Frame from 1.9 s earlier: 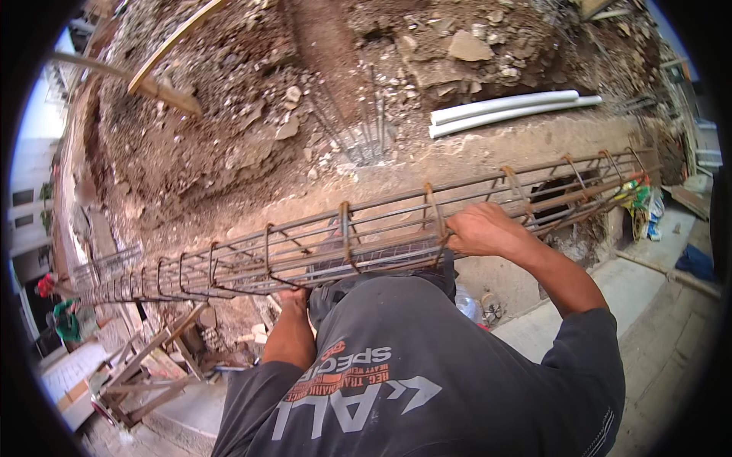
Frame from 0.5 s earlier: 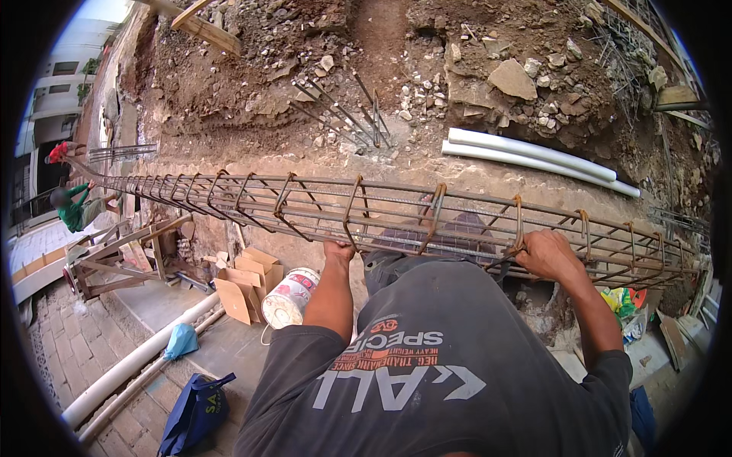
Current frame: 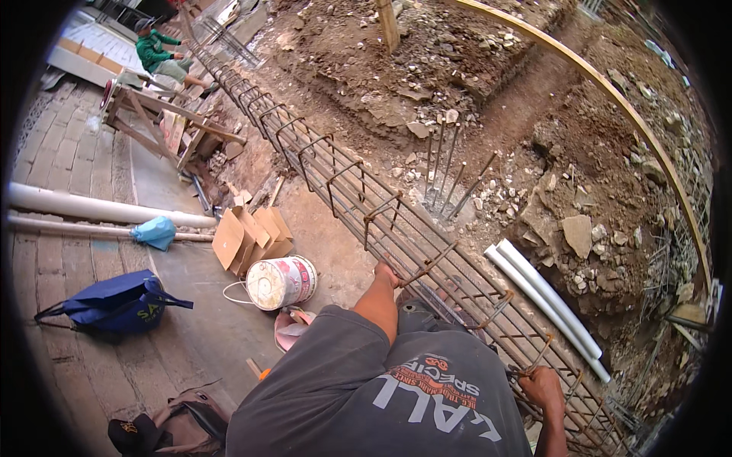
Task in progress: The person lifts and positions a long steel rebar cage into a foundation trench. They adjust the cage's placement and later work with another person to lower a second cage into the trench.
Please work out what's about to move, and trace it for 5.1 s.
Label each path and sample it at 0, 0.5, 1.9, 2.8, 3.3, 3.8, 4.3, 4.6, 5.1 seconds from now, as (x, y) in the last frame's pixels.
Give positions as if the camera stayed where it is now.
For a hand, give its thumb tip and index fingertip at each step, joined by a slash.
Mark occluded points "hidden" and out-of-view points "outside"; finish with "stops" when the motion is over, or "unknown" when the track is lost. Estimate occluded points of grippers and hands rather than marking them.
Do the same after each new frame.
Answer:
long steel rebar cage: (387, 226) (391, 227) (436, 265) (506, 330) (539, 344) (557, 369) (581, 384) (590, 397) (598, 403)
left hand: (383, 251)/(394, 252) (390, 249)/(393, 261) (386, 255)/(387, 264) (422, 292)/(421, 301) (462, 307)/(465, 317) (486, 338)/(486, 346) (513, 361)/(516, 370) (530, 384)/(531, 389) (543, 388)/(546, 395)
right hand: (524, 382)/(529, 382) (527, 375)/(532, 377) (536, 379)/(538, 380) (572, 412)/(571, 409) (592, 413)/(591, 411) (603, 426)/(602, 424) (616, 432)/(615, 429) (619, 437)/(619, 436) (622, 442)/(621, 440)

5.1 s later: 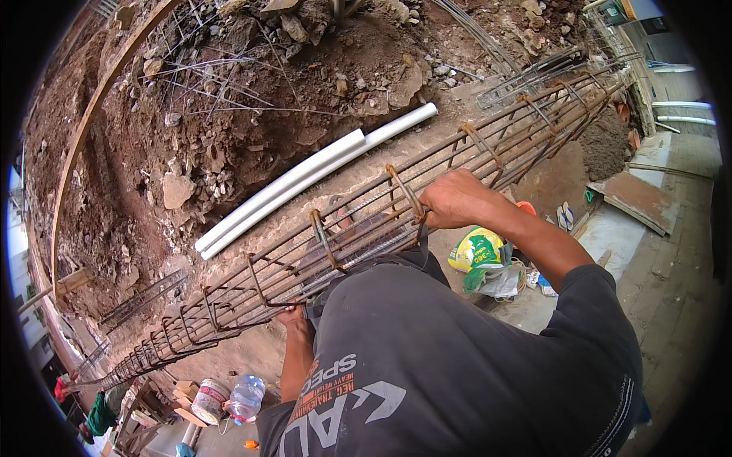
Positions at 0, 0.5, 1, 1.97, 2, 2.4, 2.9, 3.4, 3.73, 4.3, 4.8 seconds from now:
long steel rebar cage: (292, 263) (354, 236) (424, 195) (515, 154) (520, 151) (555, 140) (568, 129) (593, 118) (613, 110) (610, 99) (618, 92)
left hand: (275, 301)/(279, 305) (313, 285)/(319, 292) (373, 258)/(376, 263) (442, 222)/(453, 223) (445, 219)/(457, 220) (499, 199)/(506, 202) (517, 184)/(524, 185) (554, 168)/(560, 170) (581, 151)/(587, 155) (585, 137)/(591, 139) (597, 128)/(603, 130)
right hand: (432, 219)/(435, 212) (502, 178)/(500, 170) (559, 155)/(555, 151) (603, 127)/(597, 125) (604, 125)/(598, 123) (620, 118)/(617, 116) (626, 109)/(623, 108) (635, 106)/(632, 105) (643, 100)/(640, 98) (638, 88)/(636, 87) (643, 82)/(640, 82)

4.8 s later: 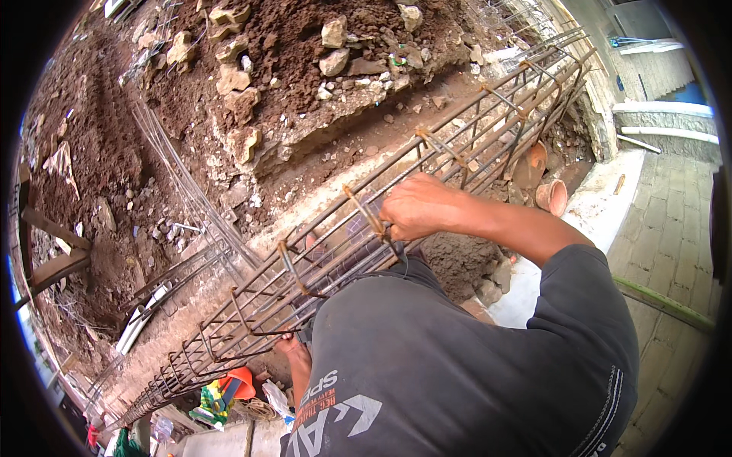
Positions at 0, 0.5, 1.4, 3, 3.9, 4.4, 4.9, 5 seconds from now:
long steel rebar cage: (269, 297) (313, 240) (400, 161) (545, 93) (544, 75) (534, 85) (527, 77) (523, 77)
left hand: (272, 332)/(276, 338) (295, 296)/(303, 302) (356, 239)/(363, 245) (485, 165)/(495, 167) (511, 118)/(498, 122) (495, 118)/(489, 120) (562, 171)/(559, 177) (566, 179)/(564, 185)
right hand: (405, 226)/(402, 220) (466, 157)/(461, 153) (540, 98)/(534, 96) (606, 72)/(603, 68) (600, 62)/(596, 62) (581, 70)/(578, 70) (554, 79)/(550, 79) (551, 80)/(547, 80)

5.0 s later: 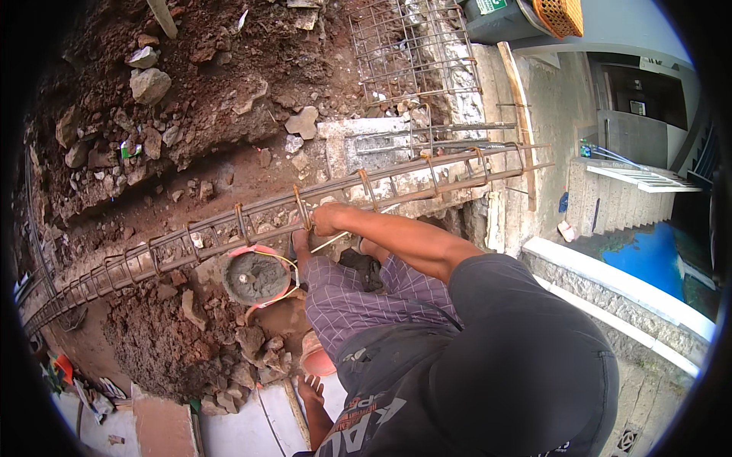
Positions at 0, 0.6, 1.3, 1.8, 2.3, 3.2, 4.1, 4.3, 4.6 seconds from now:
long steel rebar cage: (242, 225) (247, 221) (247, 216) (288, 205) (296, 198) (286, 212) (315, 162) (319, 147) (322, 149)
left hand: (294, 374)/(300, 372) (244, 228)/(255, 227) (221, 225)/(236, 229) (220, 216)/(219, 235) (250, 193)/(242, 204) (248, 202)/(249, 223) (194, 165)/(201, 189) (204, 150)/(210, 170) (212, 144)/(216, 167)
right hand: (321, 234)/(322, 227) (309, 235)/(306, 233) (438, 204)/(432, 204) (379, 203)/(378, 201) (376, 197)/(371, 194) (369, 199)/(364, 196) (396, 175)/(389, 169) (391, 166)/(386, 160) (393, 166)/(389, 159)

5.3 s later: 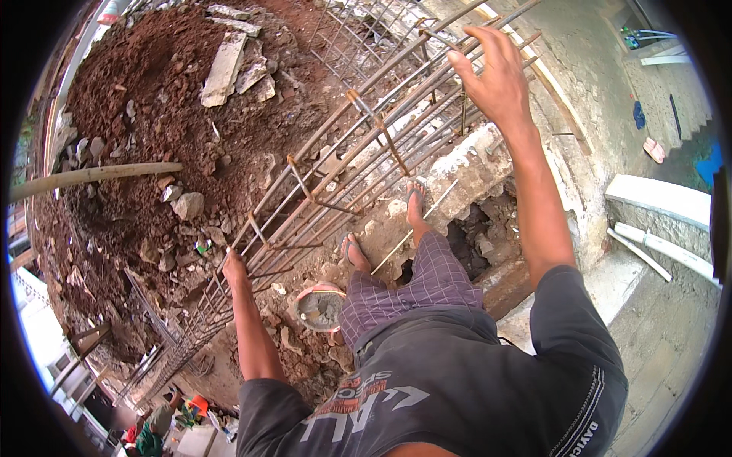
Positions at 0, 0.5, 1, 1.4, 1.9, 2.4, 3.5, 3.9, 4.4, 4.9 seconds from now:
long steel rebar cage: (286, 234) (265, 257) (289, 222) (312, 211) (304, 204) (300, 211) (299, 217) (303, 235) (316, 249) (325, 254)
left hand: (228, 246)/(241, 259) (234, 234)/(243, 243) (232, 238)/(245, 253) (217, 258)/(231, 266) (219, 246)/(237, 256) (220, 267)/(224, 273) (294, 260)/(297, 239) (291, 255)/(287, 232) (287, 266)/(285, 245) (281, 276)/(279, 256)
right hand: (454, 58)/(465, 39) (447, 90)/(460, 64) (493, 91)/(500, 89) (439, 13)/outside (360, 99)/(378, 75) (344, 101)/(371, 87) (344, 101)/(394, 94) (371, 126)/(426, 111) (398, 152)/(455, 137) (427, 159)/(483, 145)

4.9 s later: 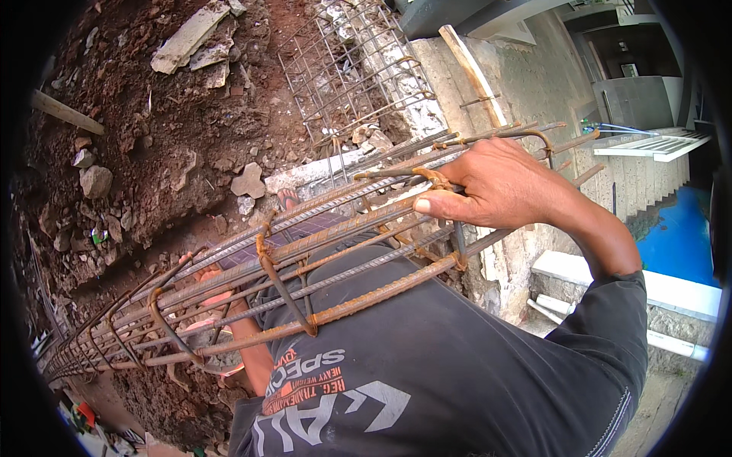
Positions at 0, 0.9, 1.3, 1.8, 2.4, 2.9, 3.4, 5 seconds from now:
long steel rebar cage: (229, 299) (235, 297) (236, 270) (232, 232) (228, 234) (243, 273) (239, 266) (210, 285)
left hand: (170, 305)/(172, 278) (189, 296)/(187, 261) unknown
right hand: (419, 205)/(483, 203) (431, 209)/(475, 203) (443, 211)/(479, 202) (417, 190)/(455, 189) (392, 211)/(432, 207) (414, 209)/(446, 203) (387, 192)/(412, 182) (409, 157)/(404, 145)

